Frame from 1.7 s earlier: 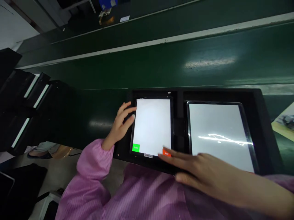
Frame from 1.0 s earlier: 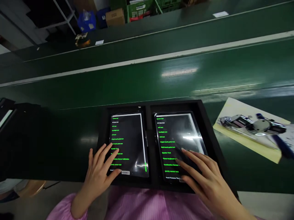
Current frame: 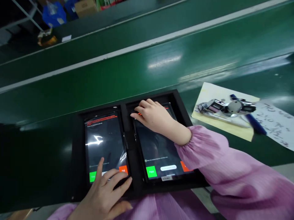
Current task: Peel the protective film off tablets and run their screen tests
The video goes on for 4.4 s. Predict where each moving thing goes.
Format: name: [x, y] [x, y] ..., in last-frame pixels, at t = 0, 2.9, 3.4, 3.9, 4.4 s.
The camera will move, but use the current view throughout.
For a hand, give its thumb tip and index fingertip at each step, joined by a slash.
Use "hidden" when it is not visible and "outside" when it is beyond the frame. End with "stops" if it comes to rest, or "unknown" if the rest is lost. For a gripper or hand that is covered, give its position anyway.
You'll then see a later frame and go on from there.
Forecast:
left hand: [130, 198]/[132, 180] [83, 193]/[89, 181] [92, 132]/[95, 130] [94, 133]/[93, 125] [89, 133]/[91, 128]
right hand: [131, 114]/[137, 112] [159, 176]/[154, 167] [136, 124]/[144, 124] [141, 122]/[141, 117] [142, 121]/[142, 117]

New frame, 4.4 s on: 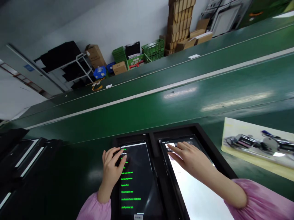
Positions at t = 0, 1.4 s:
right hand: [170, 151]/[168, 146] [206, 150]/[197, 147]

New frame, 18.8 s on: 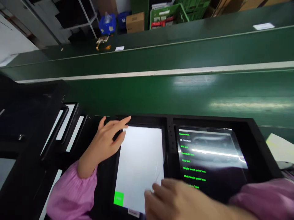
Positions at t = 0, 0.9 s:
clear protective screen film: [140, 168] [144, 110]
left hand: [122, 131]/[131, 121] [111, 117]/[116, 116]
right hand: [152, 199]/[153, 202] [167, 109]/[174, 111]

